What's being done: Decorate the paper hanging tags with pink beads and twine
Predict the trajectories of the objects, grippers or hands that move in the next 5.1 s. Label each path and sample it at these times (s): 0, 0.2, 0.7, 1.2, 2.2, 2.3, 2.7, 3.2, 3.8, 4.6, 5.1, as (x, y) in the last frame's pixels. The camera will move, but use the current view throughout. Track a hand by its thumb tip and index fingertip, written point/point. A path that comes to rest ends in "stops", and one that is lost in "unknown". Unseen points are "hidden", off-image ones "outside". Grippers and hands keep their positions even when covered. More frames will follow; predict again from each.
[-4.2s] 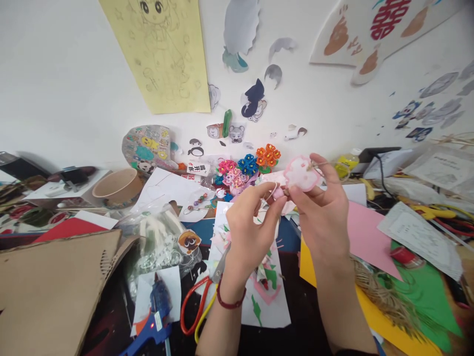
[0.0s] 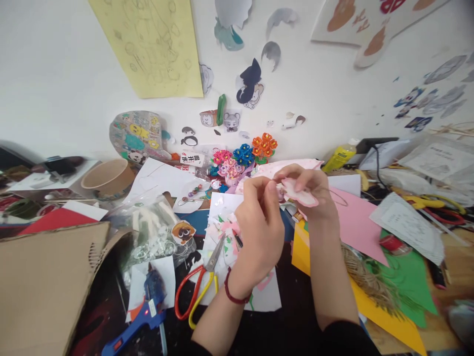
pink paper tag with bead and twine: (298, 194) (297, 198) (272, 198) (276, 208) (286, 208) (283, 207) (281, 212) (286, 209) (285, 204) (284, 206) (279, 206)
left hand: (272, 186)/(274, 190) (273, 185)/(272, 184) (261, 186)/(259, 183) (265, 188)/(263, 187) (274, 197)/(274, 194) (273, 195)/(272, 192) (274, 194)/(274, 191) (276, 195)/(274, 191) (267, 193)/(269, 192) (270, 194)/(272, 198) (271, 195)/(269, 200)
right hand: (302, 197)/(297, 191) (308, 178)/(286, 163) (268, 217)/(268, 175) (276, 197)/(273, 195) (284, 190)/(279, 194) (280, 188)/(277, 192) (277, 190)/(273, 195) (278, 189)/(278, 194) (281, 186)/(280, 191) (279, 190)/(279, 194) (274, 191)/(274, 193)

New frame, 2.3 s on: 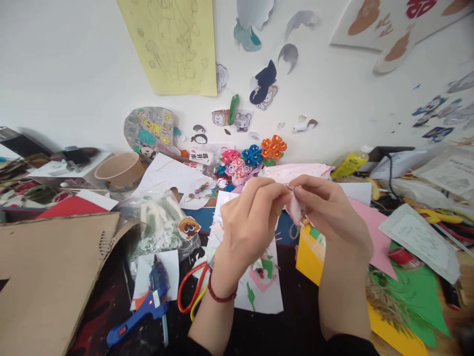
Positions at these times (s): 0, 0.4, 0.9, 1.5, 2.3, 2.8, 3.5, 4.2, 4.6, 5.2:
pink paper tag with bead and twine: (295, 209) (293, 213) (297, 211) (297, 206) (296, 208) (290, 207) (294, 205) (292, 179) (284, 192) (281, 183)
left hand: (288, 196)/(286, 193) (287, 195)/(287, 192) (288, 196)/(287, 192) (280, 193)/(281, 193) (282, 195)/(284, 199) (283, 196)/(281, 201) (283, 198)/(276, 200) (281, 189)/(275, 195) (286, 190)/(279, 196) (283, 187)/(278, 195)
right hand: (293, 189)/(289, 193) (290, 192)/(284, 196) (290, 190)/(289, 196) (294, 188)/(292, 193) (292, 191)/(290, 196) (286, 193)/(285, 195) (284, 186)/(283, 181) (283, 189)/(309, 164) (281, 191)/(285, 188) (278, 198)/(287, 183)

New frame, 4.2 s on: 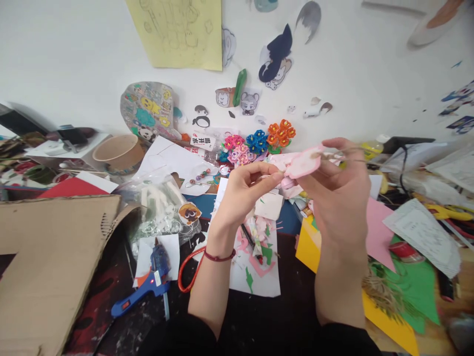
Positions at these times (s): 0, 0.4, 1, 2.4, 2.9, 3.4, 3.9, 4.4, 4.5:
pink paper tag with bead and twine: (304, 164) (294, 179) (292, 168) (296, 178) (301, 173) (296, 179) (294, 176) (304, 174) (305, 174)
left hand: (291, 175)/(282, 182) (298, 176)/(288, 183) (294, 173)/(287, 182) (292, 175)/(286, 182) (295, 187)/(283, 192) (291, 194)/(280, 196) (291, 194)/(281, 194) (293, 187)/(286, 188) (294, 188)/(287, 188)
right hand: (292, 175)/(325, 148) (291, 178)/(295, 174) (286, 185)/(299, 168) (293, 193)/(306, 174) (300, 192)/(292, 186) (287, 201)/(289, 196) (284, 202)/(290, 198) (287, 196)/(296, 195) (288, 196)/(297, 195)

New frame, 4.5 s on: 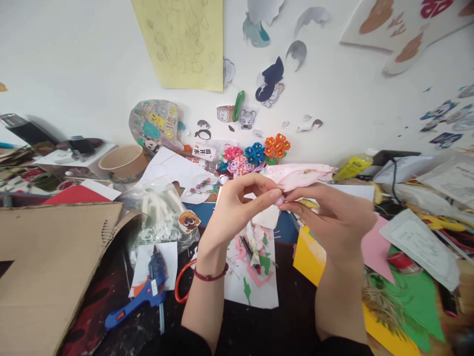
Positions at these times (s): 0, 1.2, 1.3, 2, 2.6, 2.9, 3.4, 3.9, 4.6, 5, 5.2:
pink paper tag with bead and twine: (295, 182) (296, 178) (296, 178) (285, 188) (284, 187) (285, 192) (290, 195) (292, 200) (299, 208) (308, 213) (311, 214)
left hand: (285, 194)/(280, 195) (284, 183)/(278, 187) (284, 183)/(278, 187) (275, 178)/(274, 170) (279, 178)/(274, 170) (280, 179)/(275, 173) (287, 182)/(284, 178) (293, 186)/(289, 182) (298, 190)/(305, 190) (308, 202)/(306, 193) (316, 215)/(305, 199)
right hand: (281, 202)/(288, 201) (296, 189)/(294, 196) (296, 190)/(295, 196) (296, 192)/(297, 197) (297, 191)/(295, 198) (299, 193)/(300, 199) (306, 195)/(308, 204) (306, 195)/(313, 203) (304, 208)/(319, 192) (313, 198)/(321, 189) (312, 194)/(312, 187)

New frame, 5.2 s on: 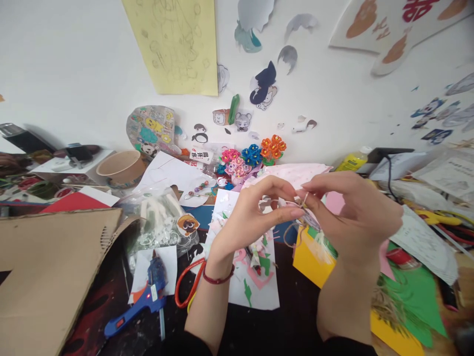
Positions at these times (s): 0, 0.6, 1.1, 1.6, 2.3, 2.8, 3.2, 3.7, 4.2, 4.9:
pink paper tag with bead and twine: (305, 213) (293, 192) (294, 190) (294, 190) (290, 193) (279, 189) (271, 184) (269, 185) (268, 184) (268, 191)
left hand: (310, 213)/(299, 198) (301, 197)/(295, 189) (295, 195)/(293, 187) (296, 196)/(293, 190) (292, 196)/(286, 189) (281, 191)/(281, 184) (273, 181)/(272, 172) (272, 188)/(272, 168) (274, 185)/(272, 170) (274, 177)/(267, 173)
right hand: (306, 193)/(304, 186) (299, 188)/(306, 185) (299, 188)/(303, 186) (299, 189)/(306, 182) (305, 197)/(302, 186) (298, 193)/(285, 190) (275, 203)/(273, 200) (275, 208)/(272, 207) (277, 200)/(271, 189) (273, 189)/(273, 187)

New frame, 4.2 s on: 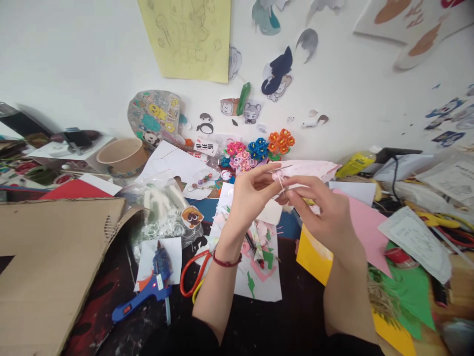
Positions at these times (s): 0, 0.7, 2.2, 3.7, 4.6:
pink paper tag with bead and twine: (281, 180) (280, 188) (292, 187) (295, 198) (281, 193)
left hand: (289, 182)/(287, 166) (290, 174)/(281, 169) (289, 180)/(293, 168) (280, 183)/(286, 174) (295, 177)/(291, 181)
right hand: (290, 197)/(285, 186) (286, 186)/(285, 184) (298, 185)/(297, 182) (306, 188)/(306, 190) (280, 195)/(275, 181)

